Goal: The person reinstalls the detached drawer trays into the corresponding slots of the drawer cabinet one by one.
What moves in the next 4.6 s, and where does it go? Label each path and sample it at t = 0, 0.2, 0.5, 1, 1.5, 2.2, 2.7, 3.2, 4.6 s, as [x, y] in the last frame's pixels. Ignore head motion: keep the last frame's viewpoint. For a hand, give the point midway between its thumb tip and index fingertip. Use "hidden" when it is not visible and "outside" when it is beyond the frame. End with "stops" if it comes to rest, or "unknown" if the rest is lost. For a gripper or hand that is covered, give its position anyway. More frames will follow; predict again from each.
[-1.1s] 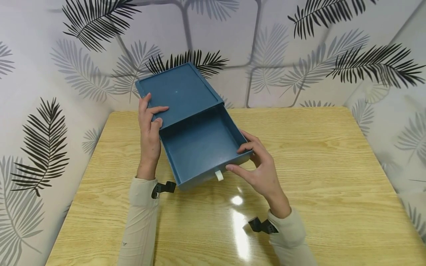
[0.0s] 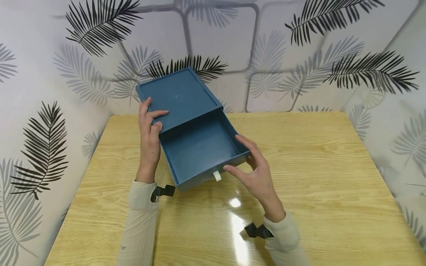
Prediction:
blue drawer tray with white pull tab: [203, 150] [203, 150] [203, 149] [203, 148] [201, 147] [200, 145] [200, 144] [199, 143] [197, 137]
right hand: [231, 151] [231, 149] [231, 148] [230, 146] [229, 143] [227, 139] [226, 137] [225, 136] [219, 128]

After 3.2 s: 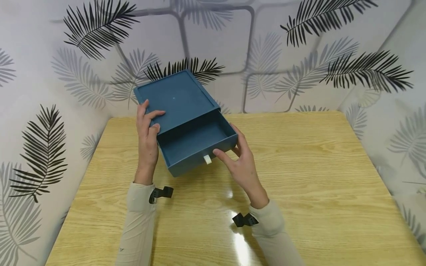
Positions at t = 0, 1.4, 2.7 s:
blue drawer tray with white pull tab: [197, 144] [195, 138] [191, 133]
right hand: [222, 137] [217, 129] [215, 125]

